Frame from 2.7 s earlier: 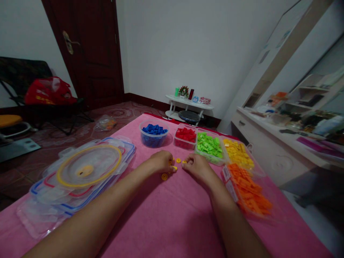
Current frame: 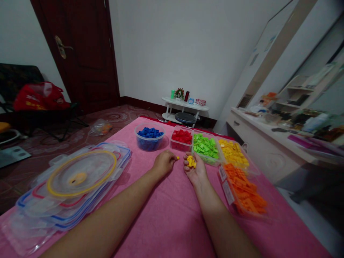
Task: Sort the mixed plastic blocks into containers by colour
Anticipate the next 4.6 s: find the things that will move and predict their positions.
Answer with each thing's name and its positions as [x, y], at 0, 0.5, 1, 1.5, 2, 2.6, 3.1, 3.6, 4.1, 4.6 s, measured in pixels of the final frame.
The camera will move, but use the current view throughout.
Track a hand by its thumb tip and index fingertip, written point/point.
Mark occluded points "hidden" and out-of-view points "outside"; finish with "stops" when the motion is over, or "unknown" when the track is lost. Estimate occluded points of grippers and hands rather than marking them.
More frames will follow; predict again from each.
handful of yellow blocks: [191, 161] [189, 162] [185, 167] [186, 167] [190, 163] [194, 159] [194, 161] [191, 159] [239, 142] hidden
yellow round block: [175, 193] [175, 193] [175, 193] [175, 193] [175, 193] [192, 189] [183, 159] hidden hidden hidden
yellow oblong block: [177, 158] [178, 150] [189, 159] [188, 161] [193, 160] [199, 160] hidden hidden hidden hidden
left hand: [175, 160]/[177, 160] [173, 156]/[178, 157] [183, 163]/[189, 163] [183, 163]/[190, 160] [183, 173]/[183, 169] [191, 190]/[185, 184] [184, 163]/[186, 158] [172, 156]/[173, 153] [172, 162]/[175, 161] [172, 162]/[174, 162]
right hand: [193, 152]/[189, 153] [191, 152]/[186, 154] [189, 151]/[183, 159] [189, 152]/[183, 157] unknown

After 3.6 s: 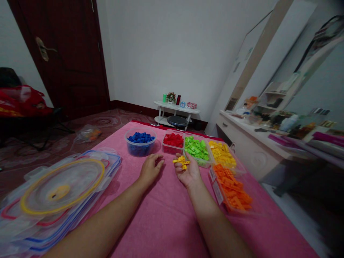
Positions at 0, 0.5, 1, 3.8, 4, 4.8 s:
round clear lid with yellow seal: [64, 186] [64, 186] [64, 186] [247, 191] [241, 188] [250, 201]
handful of yellow blocks: [182, 162] [226, 144] hidden hidden hidden hidden
left hand: [163, 161]/[164, 157] [164, 166]/[166, 165] [164, 166]/[166, 166] [221, 172]/[220, 177] unknown
right hand: [185, 152]/[179, 154] [226, 137]/[222, 137] [225, 138]/[222, 145] [244, 171]/[240, 164] [239, 174]/[237, 165] unknown

